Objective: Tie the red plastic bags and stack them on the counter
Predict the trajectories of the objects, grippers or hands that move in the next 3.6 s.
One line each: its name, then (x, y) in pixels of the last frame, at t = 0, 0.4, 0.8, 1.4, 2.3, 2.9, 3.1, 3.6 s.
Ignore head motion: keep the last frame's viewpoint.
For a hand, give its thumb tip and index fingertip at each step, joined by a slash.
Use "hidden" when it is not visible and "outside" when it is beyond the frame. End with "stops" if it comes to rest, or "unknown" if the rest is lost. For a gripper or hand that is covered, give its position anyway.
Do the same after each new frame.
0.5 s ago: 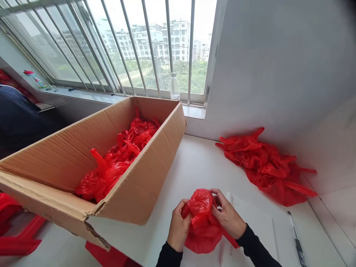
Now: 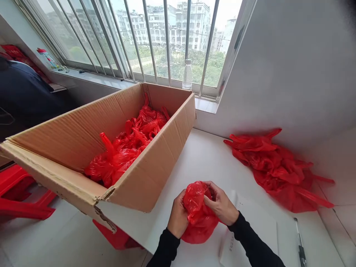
red plastic bag: (198, 212) (198, 203) (196, 209) (197, 208) (200, 203) stops
left hand: (202, 206)/(199, 188) (199, 200)/(198, 188) (201, 204)/(198, 192) (193, 203)/(194, 192) (201, 203)/(198, 187) (200, 199)/(196, 186) (203, 211)/(197, 187) (201, 212)/(197, 195)
right hand: (200, 193)/(198, 185) (204, 190)/(199, 178) (203, 191)/(201, 188) (206, 191)/(203, 183) (207, 204)/(203, 193) (210, 208)/(206, 196) (214, 203)/(209, 191) (213, 200)/(208, 194)

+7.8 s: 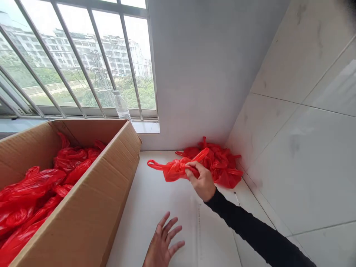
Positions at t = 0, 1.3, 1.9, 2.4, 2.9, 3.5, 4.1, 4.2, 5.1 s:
red plastic bag: (177, 169) outside (167, 261) (170, 266) (170, 266) (169, 259) (167, 260) (168, 262) (171, 263)
right hand: (186, 173)/(183, 171) (174, 231)/(171, 233) (174, 229)/(170, 219) (171, 234)/(169, 231) (173, 230)/(171, 232) (176, 233)/(171, 234) (177, 234)/(175, 237) (176, 241)/(173, 237) (182, 251)/(173, 244)

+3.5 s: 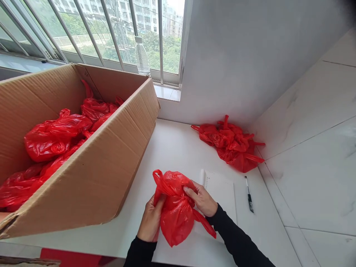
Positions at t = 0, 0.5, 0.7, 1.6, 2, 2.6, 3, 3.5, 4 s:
left hand: (167, 193)/(170, 186) (171, 200)/(173, 194) (167, 196)/(172, 191) (174, 203)/(174, 194) (174, 208)/(175, 194) (169, 202)/(173, 197) (165, 200)/(168, 198) (170, 201)/(171, 194) (176, 206)/(171, 191)
right hand: (185, 190)/(179, 190) (186, 191)/(183, 192) (184, 196)/(181, 192) (189, 205)/(181, 197) (191, 196)/(183, 195) (187, 204)/(179, 194) (184, 208)/(176, 202) (186, 202)/(181, 207) (185, 200)/(178, 197)

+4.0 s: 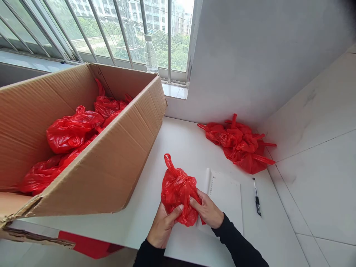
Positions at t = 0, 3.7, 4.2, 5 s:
red plastic bag: hidden (195, 156) (184, 207) (181, 194)
left hand: (180, 202)/(176, 186) (165, 184)/(176, 176) (180, 192)/(181, 186) (173, 186)/(176, 185)
right hand: (190, 196)/(183, 193) (205, 171)/(197, 166) (193, 189)/(188, 185) (195, 191)/(188, 186)

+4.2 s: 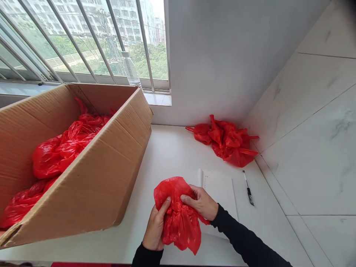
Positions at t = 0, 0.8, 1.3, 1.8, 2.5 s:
red plastic bag: (178, 213) (174, 200) (177, 201) (176, 197) (173, 195)
left hand: (172, 199)/(174, 193) (165, 194)/(170, 192) (166, 196)/(173, 195) (174, 199)/(173, 192) (172, 197)/(172, 194)
right hand: (184, 193)/(181, 190) (186, 195)/(181, 191) (189, 186)/(181, 189) (188, 199)/(181, 188) (183, 199)/(179, 188)

